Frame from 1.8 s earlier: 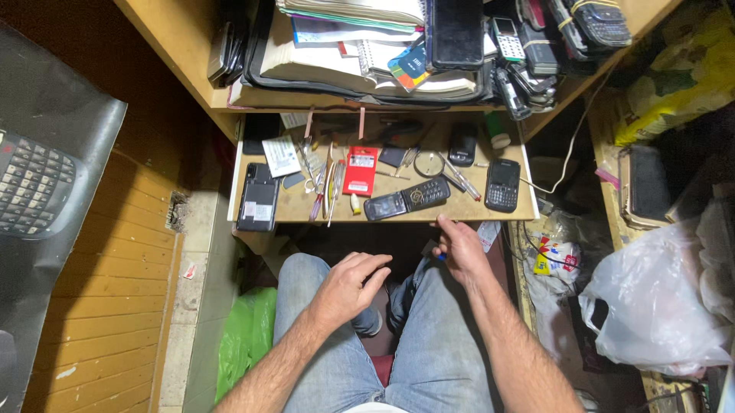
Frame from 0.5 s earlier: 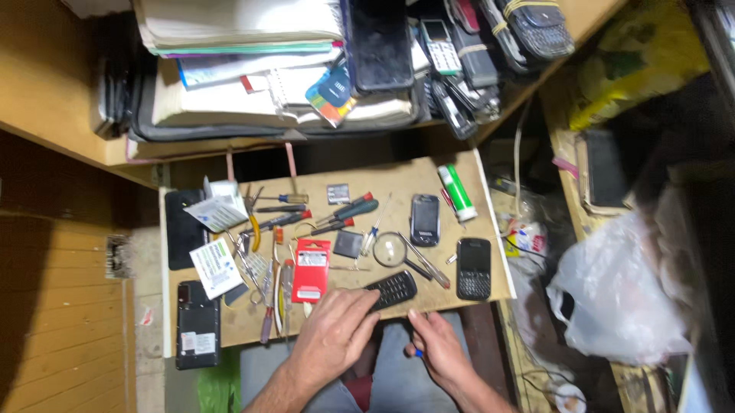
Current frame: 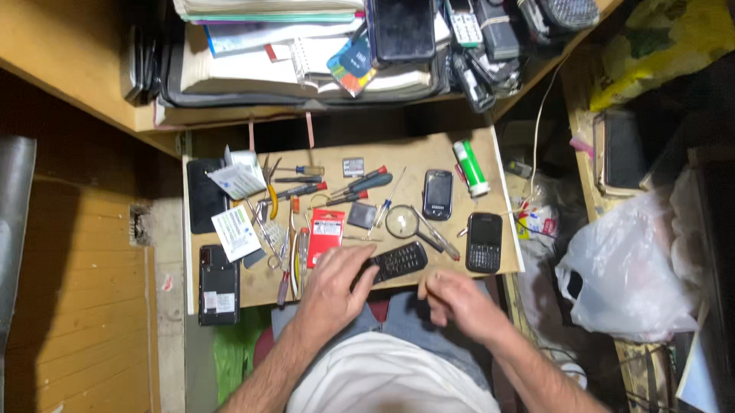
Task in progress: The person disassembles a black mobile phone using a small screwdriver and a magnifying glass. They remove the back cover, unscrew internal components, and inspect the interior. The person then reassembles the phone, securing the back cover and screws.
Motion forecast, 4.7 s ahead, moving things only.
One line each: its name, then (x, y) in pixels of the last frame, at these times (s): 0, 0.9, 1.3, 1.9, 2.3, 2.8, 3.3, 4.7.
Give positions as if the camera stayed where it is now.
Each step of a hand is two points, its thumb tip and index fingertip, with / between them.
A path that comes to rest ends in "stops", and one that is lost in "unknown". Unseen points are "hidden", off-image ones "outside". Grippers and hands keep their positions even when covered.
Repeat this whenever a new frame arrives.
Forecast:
black flip phone: (381, 267) (385, 260) (384, 262) (387, 262) (386, 262) (387, 264) (387, 265) (401, 255)
small blue-handled screwdriver: (418, 299) (409, 256) (400, 256) (383, 257) (381, 258) (372, 255) stops
left hand: (377, 269)/(373, 247) (376, 283)/(360, 257) (375, 284)/(362, 258) (373, 282)/(360, 257) (372, 282)/(360, 257) (373, 282)/(359, 258) (372, 283)/(359, 257) (368, 262)/(374, 261)
right hand: (429, 277)/(423, 299) (390, 263)/(381, 257) (383, 257)/(377, 252) (373, 256)/(375, 261) (372, 257)/(372, 260) (366, 258)/(369, 261) (368, 257)/(370, 256) (360, 264)/(380, 249)

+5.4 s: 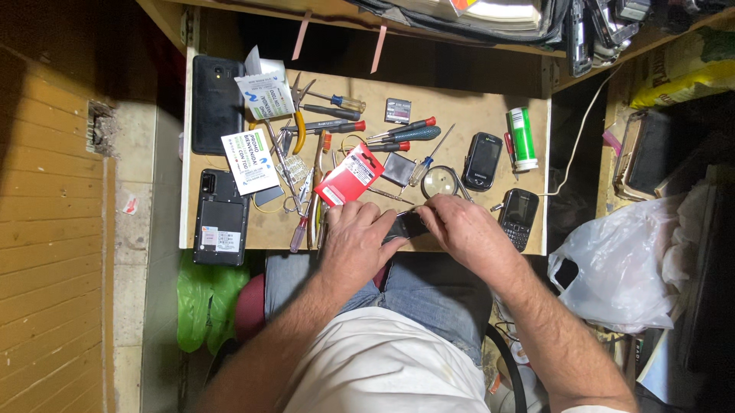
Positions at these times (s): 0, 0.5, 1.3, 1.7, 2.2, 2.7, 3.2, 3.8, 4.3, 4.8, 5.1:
black flip phone: (408, 225) (410, 214) (410, 213) (411, 213) (409, 210) (415, 207) stops
small blue-handled screwdriver: (411, 211) (432, 232) (426, 230) hidden hidden hidden hidden hidden hidden hidden hidden
left hand: (401, 243)/(394, 214) (411, 239)/(391, 207) (407, 238)/(392, 208) (405, 240)/(391, 208) (399, 243)/(390, 208) (406, 233)/(413, 234) (409, 231)/(419, 233) (406, 231)/(413, 236) (405, 229)/(406, 238) (409, 232)/(417, 234) (405, 231)/(413, 236)
right hand: (422, 210)/(427, 215) (439, 239)/(438, 233) (429, 237)/(429, 233) (423, 240)/(434, 235) (419, 235)/(426, 235) (424, 238)/(430, 235) (422, 232)/(434, 239) (422, 241)/(428, 240) stops

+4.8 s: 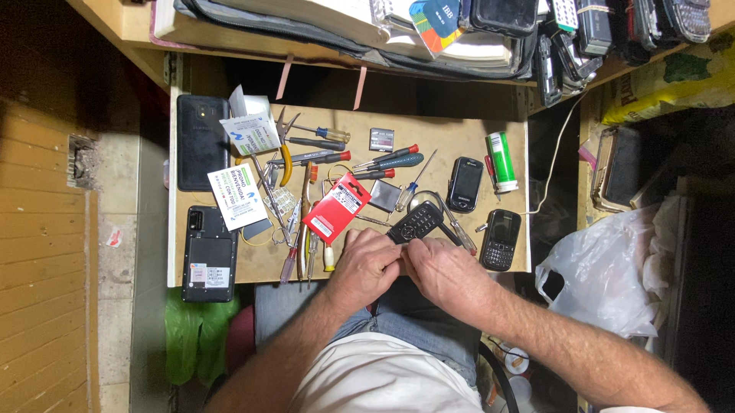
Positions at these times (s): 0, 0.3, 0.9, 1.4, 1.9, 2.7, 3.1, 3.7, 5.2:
left hand: (397, 259)/(404, 261) (392, 258)/(400, 263) (392, 255)/(392, 265) (394, 256)/(398, 264) (391, 256)/(394, 264) (391, 259)/(390, 269) (403, 259)/(401, 270) stops

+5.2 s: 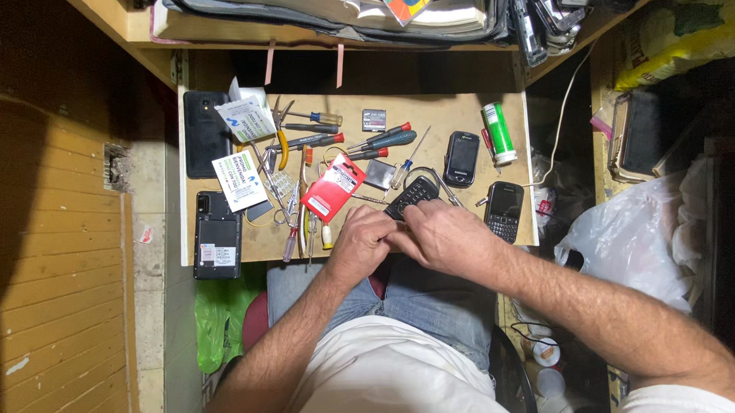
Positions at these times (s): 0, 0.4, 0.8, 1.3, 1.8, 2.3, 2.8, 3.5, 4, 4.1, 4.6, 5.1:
left hand: (395, 232)/(396, 241) (394, 233)/(393, 242) (390, 233)/(391, 240) (392, 234)/(392, 239) (391, 232)/(395, 237) (391, 232)/(396, 234) (393, 237)/(405, 220) (392, 245)/(378, 213) (393, 242)/(383, 211) (394, 242)/(383, 211) (395, 241)/(394, 218) (395, 240)/(395, 218)
right hand: (395, 234)/(415, 227) (403, 235)/(408, 231) (404, 234)/(409, 231) (405, 232)/(411, 229) (406, 237)/(413, 236) (405, 236)/(413, 232) (404, 232)/(413, 232) (419, 234)/(419, 231) (420, 236)/(417, 230) (420, 238)/(416, 232) (420, 232)/(416, 228) (422, 230)/(418, 226)

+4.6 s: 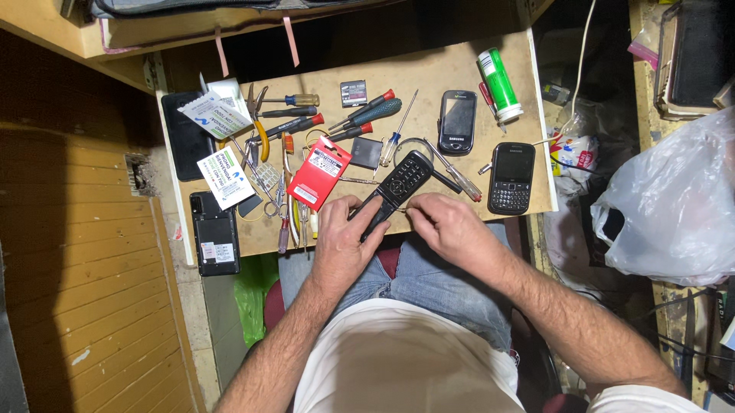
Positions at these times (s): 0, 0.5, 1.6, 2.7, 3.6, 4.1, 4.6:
small blue-handled screwdriver: (403, 211) (404, 209) (404, 210) hidden (499, 156) (483, 163) (465, 171)
magnifying glass: (413, 157) (413, 157) (413, 157) (413, 157) (416, 142) (423, 129) (424, 128)
black Samsung touchscreen phone: (457, 123) (457, 123) (457, 123) (457, 123) (462, 109) (467, 97) (467, 97)
left hand: (387, 224)/(381, 199) (386, 223)/(383, 200) (387, 215)/(386, 204) (387, 214)/(387, 213) (380, 214)/(376, 216) (383, 212)/(384, 208) (400, 174)/(400, 170)
right hand: (411, 212)/(407, 208) (412, 210)/(409, 206) (412, 212)/(411, 209) (444, 183)/(424, 163) (446, 167)/(450, 162) (450, 154)/(453, 149) (458, 185)/(452, 176)

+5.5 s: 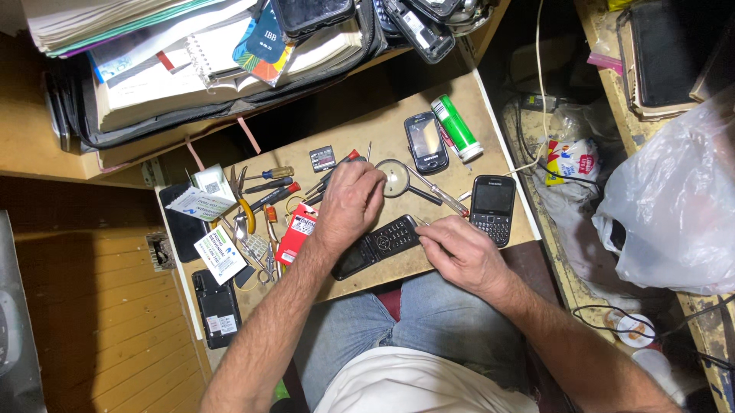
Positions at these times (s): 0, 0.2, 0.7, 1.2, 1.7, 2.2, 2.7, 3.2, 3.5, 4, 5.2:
small blue-handled screwdriver: (421, 223) (422, 224) (422, 223) (423, 225) (429, 211) (383, 185) (382, 181) (382, 181) (436, 179) (514, 209) hidden
left hand: (382, 183)/(382, 182) (380, 184)/(381, 183) (381, 177)/(386, 177) (360, 169)/(370, 162) (367, 201)/(369, 191) (366, 199)/(368, 189) (365, 199)/(368, 187) (365, 199)/(368, 188) (367, 202)/(369, 190) (364, 240)/(365, 227) (360, 266)/(352, 243)
right hand: (422, 238)/(414, 232) (422, 237)/(414, 231) (422, 238)/(414, 232) (421, 237)/(414, 233) (433, 224)/(420, 204) (396, 191)/(390, 186) (395, 188)/(391, 182) (393, 191)/(390, 184) (442, 171)/(435, 161) (514, 215)/(504, 208) (468, 263)/(461, 254)

